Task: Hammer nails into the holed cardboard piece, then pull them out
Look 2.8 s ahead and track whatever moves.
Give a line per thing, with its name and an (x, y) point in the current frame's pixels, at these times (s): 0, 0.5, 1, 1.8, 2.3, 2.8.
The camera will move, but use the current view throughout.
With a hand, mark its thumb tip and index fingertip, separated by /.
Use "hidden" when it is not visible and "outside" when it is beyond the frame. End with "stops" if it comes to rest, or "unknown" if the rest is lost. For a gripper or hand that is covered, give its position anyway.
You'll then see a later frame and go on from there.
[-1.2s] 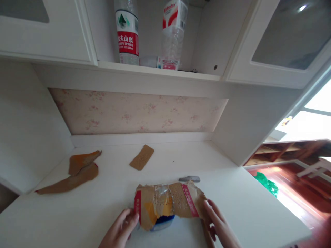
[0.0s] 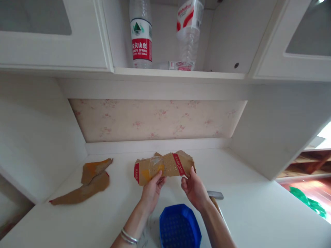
right hand: (191, 166)/(186, 169) (173, 171)/(171, 171) (168, 175)/(168, 171) (168, 184)/(168, 175) (167, 184)/(165, 174) (166, 179)/(166, 177)

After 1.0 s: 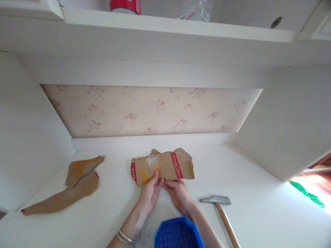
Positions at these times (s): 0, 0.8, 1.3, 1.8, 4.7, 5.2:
holed cardboard piece with red tape: (162, 167) (166, 169) (165, 168) (164, 168) (168, 170) (170, 173)
left hand: (158, 172)/(155, 169) (165, 175)/(162, 171) (162, 175)/(161, 173) unknown
right hand: (166, 179)/(166, 173) (166, 189)/(166, 178) (165, 189)/(163, 178) (163, 184)/(164, 181) (171, 175)/(170, 173) unknown

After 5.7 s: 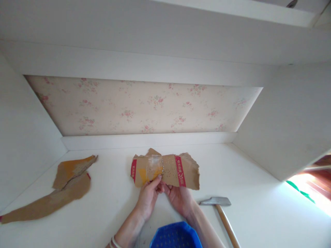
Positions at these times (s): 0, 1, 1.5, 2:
left hand: (162, 176)/(162, 180) (165, 186)/(163, 178) unknown

